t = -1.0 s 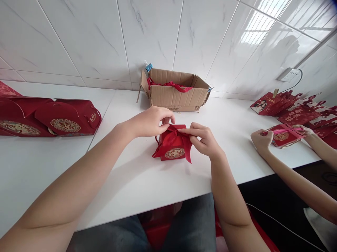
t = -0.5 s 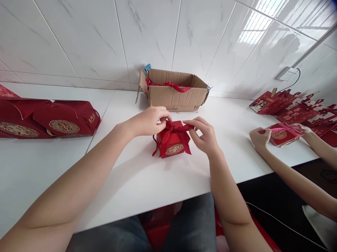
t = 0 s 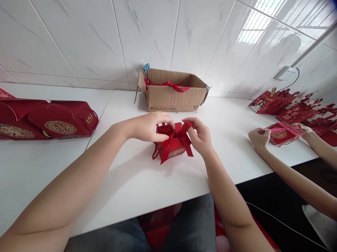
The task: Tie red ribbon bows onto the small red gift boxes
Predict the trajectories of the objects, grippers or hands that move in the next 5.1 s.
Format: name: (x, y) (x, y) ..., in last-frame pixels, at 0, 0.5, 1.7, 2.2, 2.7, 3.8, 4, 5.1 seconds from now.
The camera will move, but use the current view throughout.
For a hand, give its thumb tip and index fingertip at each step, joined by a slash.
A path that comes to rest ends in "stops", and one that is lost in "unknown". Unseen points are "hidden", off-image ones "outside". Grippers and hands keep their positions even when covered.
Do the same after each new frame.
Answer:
left hand: (167, 136)/(173, 134) (170, 130)/(175, 132) (171, 124)/(165, 127) (170, 122)/(162, 127) (171, 122)/(165, 127) (171, 120)/(166, 124) (171, 120)/(166, 125) (168, 127)/(167, 129)
right hand: (187, 124)/(183, 124) (188, 122)/(184, 126) (189, 131)/(173, 131) (188, 132)/(171, 130) (190, 133)/(172, 128) (177, 130)/(169, 135) (176, 131)/(169, 137) (194, 130)/(184, 121)

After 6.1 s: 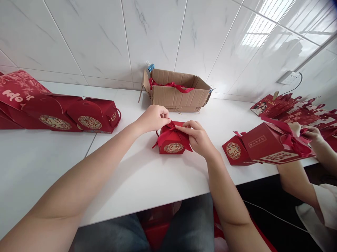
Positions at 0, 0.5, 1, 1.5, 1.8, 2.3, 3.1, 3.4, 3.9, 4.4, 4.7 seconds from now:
small red gift box with ribbon bow: (173, 140) (173, 140) (172, 139) (172, 137) (178, 134) (218, 110) stops
small red gift box with cord handle: (95, 115) (95, 115) (95, 115) (95, 115) (95, 115) (95, 115) (95, 115) (101, 117) (152, 135) stops
red satin ribbon: (181, 88) (181, 88) (181, 88) (181, 88) (181, 88) (181, 88) (181, 88) (181, 88) (181, 88) (176, 91) (172, 114)
left hand: (170, 120)/(166, 124) (171, 120)/(166, 123) (171, 119)/(166, 122) (168, 112)/(164, 119) (163, 112)/(162, 119) (161, 112)/(161, 116) (123, 122)/(100, 101) (117, 118)/(99, 105) (153, 147)/(146, 121) stops
right hand: (190, 132)/(173, 127) (190, 133)/(174, 127) (190, 132)/(174, 126) (185, 139)/(183, 117) (181, 141)/(192, 112) (192, 128)/(213, 110) (181, 134)/(189, 117) (180, 135)/(189, 118) (178, 131)/(184, 119) (177, 109)/(176, 106) (174, 133)/(178, 141)

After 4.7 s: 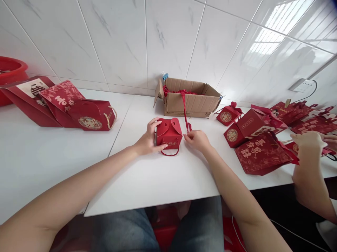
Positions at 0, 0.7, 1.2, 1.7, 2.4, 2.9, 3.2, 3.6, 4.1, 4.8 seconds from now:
small red gift box with cord handle: (168, 134) (172, 133) (174, 135) (179, 142) (181, 144) stops
red satin ribbon: (186, 118) (199, 147) (195, 154) (194, 140) (197, 136) (197, 137) stops
left hand: (166, 147)/(162, 123) (166, 147)/(162, 122) (166, 151)/(165, 125) (164, 153)/(168, 129) (164, 158)/(170, 132) stops
right hand: (185, 135)/(189, 143) (200, 132)/(199, 131) (184, 137)/(184, 136) (201, 129)/(206, 137) (199, 133)/(203, 139) (197, 133)/(208, 142) (196, 133)/(206, 145) (195, 137)/(206, 143) (192, 137)/(191, 134) (187, 139)/(187, 142)

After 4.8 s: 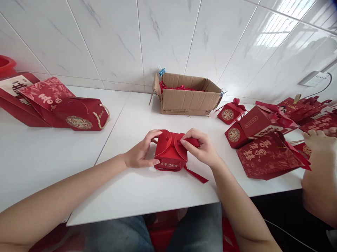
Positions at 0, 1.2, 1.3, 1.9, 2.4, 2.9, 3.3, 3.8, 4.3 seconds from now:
small red gift box with cord handle: (171, 150) (171, 160) (172, 160) (173, 159) (173, 157) (169, 160) (167, 161) stops
red satin ribbon: (192, 143) (190, 162) (192, 156) (217, 144) (196, 150) (192, 184) stops
left hand: (158, 162)/(162, 133) (157, 170)/(167, 142) (157, 171)/(167, 143) (158, 169)/(169, 143) (157, 169)/(169, 140) (158, 155)/(161, 148) (152, 152)/(166, 141) (152, 152)/(166, 137) (154, 153)/(166, 143)
right hand: (183, 141)/(182, 144) (192, 152)/(190, 153) (194, 154)/(192, 155) (264, 129)/(262, 127) (233, 126)/(220, 116) (179, 151)/(168, 143) (173, 154)/(162, 143) (171, 155)/(161, 141) (172, 152)/(160, 139)

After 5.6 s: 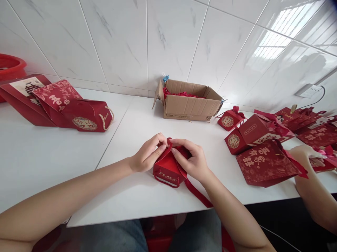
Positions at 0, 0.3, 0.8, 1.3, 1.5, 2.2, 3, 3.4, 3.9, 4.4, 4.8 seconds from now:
small red gift box with cord handle: (171, 167) (171, 167) (176, 166) (178, 166) (178, 166) (184, 161) (181, 157) (180, 157) (178, 156) (178, 156) (176, 153)
red satin ribbon: (193, 188) (193, 188) (195, 191) (197, 192) (198, 191) (179, 140) (192, 154) (192, 152) (181, 144) (184, 141) (186, 120)
left hand: (164, 146)/(166, 149) (167, 155)/(166, 147) (167, 153)/(168, 148) (169, 156)/(169, 150) (169, 152)/(168, 151) (159, 104)/(158, 114) unknown
right hand: (174, 151)/(170, 145) (171, 155)/(173, 141) (176, 145)/(179, 145) (175, 145)/(179, 148) (174, 147)/(178, 149) (175, 165)/(177, 140) (195, 158)/(198, 147) (190, 157)/(197, 155) (211, 141)/(206, 141) (217, 130)/(216, 132) (188, 101)/(186, 103)

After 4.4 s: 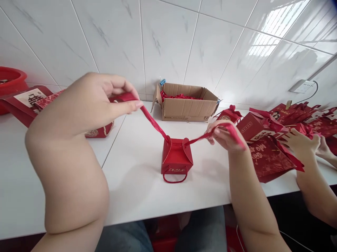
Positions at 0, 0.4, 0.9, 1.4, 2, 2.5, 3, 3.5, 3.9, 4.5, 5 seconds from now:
small red gift box with cord handle: (177, 157) (174, 154) (175, 147) (177, 148) (177, 149) (175, 152) stops
red satin ribbon: (182, 142) (181, 122) (181, 112) (184, 104) (187, 103) (186, 104) (189, 104) (189, 103) (183, 104) (189, 103) (188, 112)
right hand: (212, 130)/(211, 132) (182, 104)/(180, 106) (203, 89)/(202, 97) (187, 95)/(182, 102) (186, 98)/(179, 113) (197, 102)/(186, 97) (197, 102)/(193, 97) (200, 93)/(199, 97) (183, 101)/(182, 107) (179, 110)/(176, 114) (188, 97)/(181, 109)

